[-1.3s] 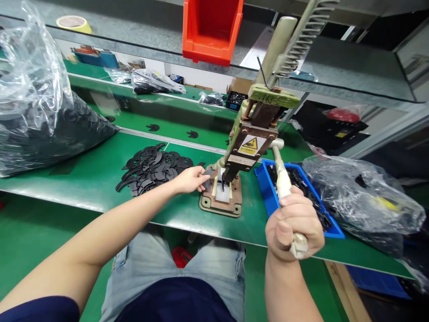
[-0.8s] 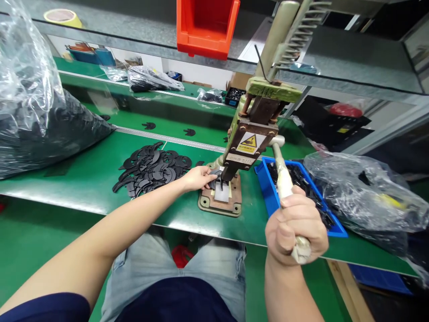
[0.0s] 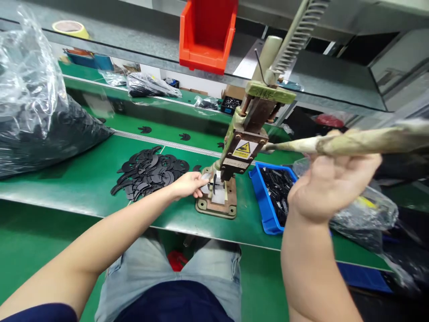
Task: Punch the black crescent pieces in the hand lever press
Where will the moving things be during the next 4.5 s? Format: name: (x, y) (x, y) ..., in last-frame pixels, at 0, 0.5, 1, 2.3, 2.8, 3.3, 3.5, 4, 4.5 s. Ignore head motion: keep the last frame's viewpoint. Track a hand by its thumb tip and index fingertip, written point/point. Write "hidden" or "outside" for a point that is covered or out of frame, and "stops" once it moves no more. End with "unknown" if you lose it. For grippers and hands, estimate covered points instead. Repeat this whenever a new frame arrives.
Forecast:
black crescent piece: (214, 183) (214, 208) (208, 205) (217, 217) hidden hidden hidden hidden hidden
black crescent piece: (206, 182) (201, 203) (199, 202) (218, 228) hidden hidden hidden hidden hidden
thin black strip: (214, 184) (214, 206) (214, 208) (226, 218) hidden hidden hidden hidden hidden
thin black strip: hidden hidden hidden hidden hidden hidden hidden (290, 194) (276, 205)
left hand: (213, 180)/(202, 184) (212, 202)/(197, 205) (207, 198)/(195, 201) (216, 216)/(212, 220) (209, 219)/(202, 224) (208, 220)/(200, 224) (208, 222)/(201, 226) (208, 223)/(201, 227) (212, 219)/(210, 218)
right hand: (319, 165)/(339, 149) (207, 206)/(208, 206) (211, 211)/(208, 206) (232, 220)/(227, 217) unknown

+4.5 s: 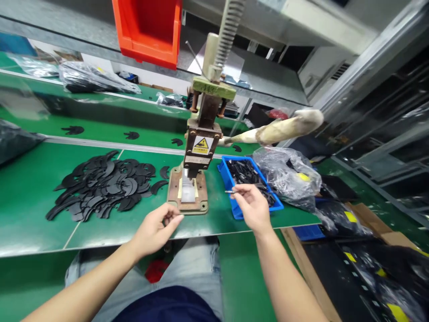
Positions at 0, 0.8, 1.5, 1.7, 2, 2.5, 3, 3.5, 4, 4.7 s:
cream press lever handle: (271, 133) (271, 133) (271, 133) (271, 133) (271, 139) (232, 175) stops
thin black strip: (231, 191) (179, 223) (183, 210) (178, 184) (189, 181) stops
black crescent piece: (164, 172) (164, 172) (164, 172) (164, 172) (164, 172) (165, 171) (166, 171) (163, 161) (180, 173) (183, 185)
left hand: (181, 217)/(179, 216) (173, 227)/(179, 221) (170, 213)/(175, 211) (173, 186)/(176, 185) (180, 183)/(186, 183) (166, 168)/(171, 168) (159, 175)/(170, 169) (164, 165)/(163, 164) (182, 178)/(174, 174) (189, 178)/(178, 180)
right hand: (234, 192)/(234, 188) (183, 223)/(182, 219) (197, 209)/(196, 202) (254, 162)/(260, 147) (275, 133)/(269, 135) (227, 205)/(230, 213) stops

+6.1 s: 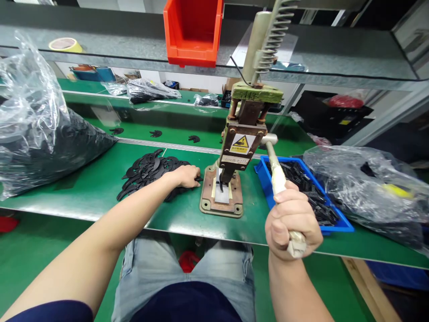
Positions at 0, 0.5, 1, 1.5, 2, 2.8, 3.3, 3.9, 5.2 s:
cream press lever handle: (279, 181) (278, 181) (277, 180) (277, 181) (276, 179) (346, 126) stops
thin black strip: (221, 182) (221, 182) (221, 182) (221, 182) (221, 182) (221, 200) (219, 204) (221, 213) hidden
black crescent piece: (221, 183) (221, 183) (221, 183) (221, 183) (221, 183) (218, 200) (212, 203) (210, 205) hidden
black crescent piece: (198, 178) (199, 177) (211, 179) (213, 178) (212, 181) (199, 202) (196, 206) (209, 222) hidden
left hand: (198, 184)/(199, 175) (197, 185)/(199, 175) (218, 182)/(216, 177) (221, 179)/(210, 181) (220, 179)/(211, 182) (213, 196)/(201, 203) (212, 197)/(199, 204) (214, 202)/(204, 203) (210, 213)/(205, 219)
right hand: (273, 218)/(276, 226) (271, 218)/(276, 226) (272, 218)/(276, 226) (273, 219)/(277, 226) (274, 217)/(278, 226) (214, 206)/(216, 200) (214, 207)/(211, 203) (219, 216)/(216, 214) (289, 164)/(293, 160)

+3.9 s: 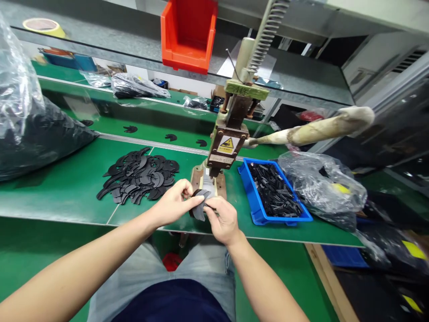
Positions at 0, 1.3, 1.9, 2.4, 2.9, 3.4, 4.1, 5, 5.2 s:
cream press lever handle: (305, 134) (305, 134) (305, 134) (305, 134) (305, 134) (305, 134) (305, 134) (257, 175) (255, 174)
thin black strip: (208, 206) hidden (257, 150) stops
black crescent piece: (199, 199) hidden (257, 150) stops
black crescent piece: (200, 209) hidden (257, 150) stops
thin black strip: hidden hidden (266, 187) (275, 178) (215, 209) (202, 212) (200, 183) (207, 182) (208, 181)
left hand: (202, 196)/(192, 198) (197, 208)/(192, 215) (196, 208)/(191, 213) (194, 206)/(190, 212) (206, 215)/(212, 209) (197, 217)/(202, 211) (201, 184)/(198, 184) (206, 183)/(210, 185) (191, 170)/(194, 169)
right hand: (206, 210)/(203, 208) (266, 166)/(270, 163) (264, 189)/(267, 188) (276, 180)/(275, 177) (219, 205)/(217, 204) (206, 214)/(204, 210) (278, 165)/(278, 155) (251, 202)/(254, 212) (250, 205)/(253, 214)

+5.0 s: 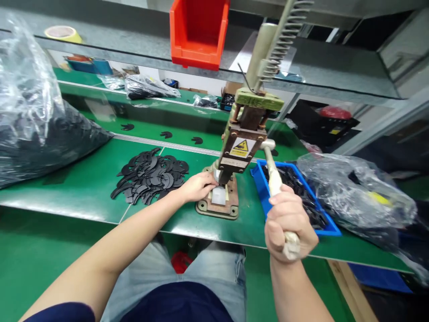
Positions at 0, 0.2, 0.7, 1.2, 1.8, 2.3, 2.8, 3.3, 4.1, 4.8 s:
black crescent piece: hidden hidden (179, 168) (179, 168) (181, 170) (192, 169) (213, 177) (214, 181) (218, 185) (218, 185)
black crescent piece: hidden hidden (188, 167) (188, 167) (188, 167) (188, 167) (188, 167) (188, 167) (191, 168) (204, 174)
left hand: (216, 186)/(220, 189) (200, 172)/(204, 171) (172, 169)/(181, 166) (171, 170)/(183, 166) (181, 173)/(180, 171) (187, 169)/(191, 165) (218, 180)/(209, 179) (222, 183)/(216, 180) (188, 171)/(193, 166) (208, 169)/(201, 173)

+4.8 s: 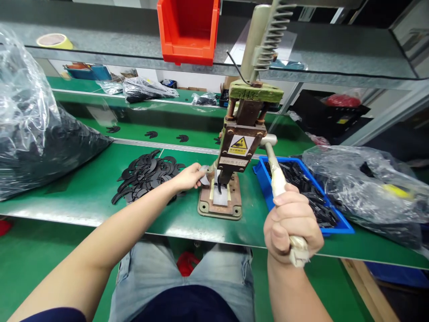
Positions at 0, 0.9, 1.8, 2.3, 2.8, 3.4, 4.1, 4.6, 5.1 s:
cream press lever handle: (279, 182) (278, 183) (357, 128) stops
thin black strip: (220, 184) (220, 184) (216, 201) (221, 210) (218, 208) (218, 214) hidden hidden hidden
black crescent piece: (219, 185) (219, 185) (214, 202) (218, 211) (214, 208) (207, 203) (282, 154) hidden hidden
black crescent piece: (204, 174) (211, 182) (192, 208) (200, 216) (195, 212) (202, 223) (287, 152) hidden hidden
left hand: (209, 170)/(202, 174) (218, 182)/(209, 181) (209, 199)/(194, 202) (214, 206)/(200, 211) (209, 203)/(197, 208) (209, 208)/(201, 204) (210, 219)/(203, 225) (209, 220)/(203, 225) (208, 223)/(203, 228)
right hand: (273, 222)/(278, 230) (276, 222)/(278, 231) (210, 210)/(211, 202) (210, 212)/(212, 212) (212, 213)/(210, 209) (212, 220)/(210, 215) (286, 142)/(287, 143) unknown

